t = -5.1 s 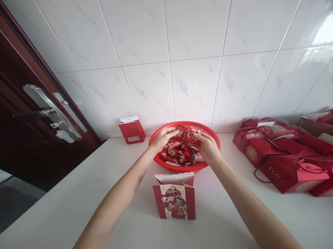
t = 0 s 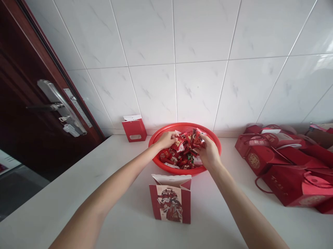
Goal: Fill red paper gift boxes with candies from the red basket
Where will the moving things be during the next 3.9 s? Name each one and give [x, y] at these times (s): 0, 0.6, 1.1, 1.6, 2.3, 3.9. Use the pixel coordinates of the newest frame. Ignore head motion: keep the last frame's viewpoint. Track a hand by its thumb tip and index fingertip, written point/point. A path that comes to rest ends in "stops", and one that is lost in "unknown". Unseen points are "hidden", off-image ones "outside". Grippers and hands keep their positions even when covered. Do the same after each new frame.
orange-red wrapped candy: hidden hidden hidden hidden [174, 134] [175, 151]
left hand: [176, 139]/[178, 141] [175, 137]/[176, 139] [180, 133]/[181, 132] [178, 135]/[180, 133] [175, 136]/[175, 129] [174, 150]/[177, 138]
right hand: [198, 133]/[198, 135] [199, 133]/[198, 134] [198, 132]/[198, 134] [193, 134]/[193, 136] [194, 132]/[194, 133] [183, 148]/[191, 149]

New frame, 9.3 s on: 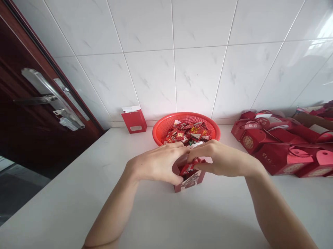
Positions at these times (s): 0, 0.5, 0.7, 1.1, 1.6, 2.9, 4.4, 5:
red gift box with wedding couple illustration: [190, 177] [188, 175] [188, 173] [189, 169] [193, 159] [197, 151] [191, 156] [191, 160]
left hand: [182, 183]/[190, 166] [178, 173]/[193, 157] [180, 165]/[188, 162] [185, 157]/[192, 155] [186, 135]/[186, 124] [184, 130]/[188, 126] [187, 133]/[187, 138] [189, 138]/[189, 143]
right hand: [195, 165]/[181, 168] [197, 159]/[187, 158] [201, 154]/[193, 142] [196, 158]/[189, 148] [202, 136]/[199, 134] [201, 126]/[202, 119] [195, 131]/[192, 133] [194, 137]/[191, 140]

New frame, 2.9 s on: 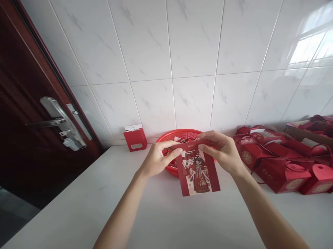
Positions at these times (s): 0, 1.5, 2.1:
red gift box with wedding couple illustration: [197, 169] [192, 175] [192, 179]
left hand: [184, 149]/[187, 145] [186, 152]/[187, 157] [189, 157]/[189, 162]
right hand: [199, 145]/[199, 139] [194, 150]/[191, 151] [193, 156]/[191, 159]

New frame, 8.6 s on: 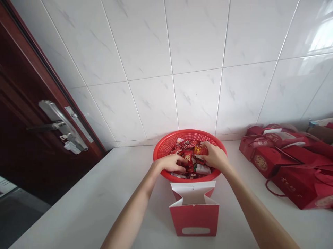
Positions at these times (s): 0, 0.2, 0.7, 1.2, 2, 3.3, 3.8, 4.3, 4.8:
red and white patterned candy packet: hidden hidden hidden hidden hidden [192, 141] [200, 147] stops
left hand: [185, 173]/[189, 166] [185, 171]/[188, 155] [180, 165]/[184, 166] [182, 171]/[184, 172] [182, 166]/[185, 154] [189, 146]/[190, 133] [192, 149]/[193, 150] [187, 165]/[183, 163] [185, 168]/[183, 161]
right hand: [202, 155]/[201, 148] [206, 151]/[204, 145] [203, 152]/[202, 148] [205, 155]/[203, 150] [206, 154]/[205, 150] [200, 148]/[197, 148] [200, 146]/[200, 142] [202, 147]/[207, 149] [203, 148]/[208, 150]

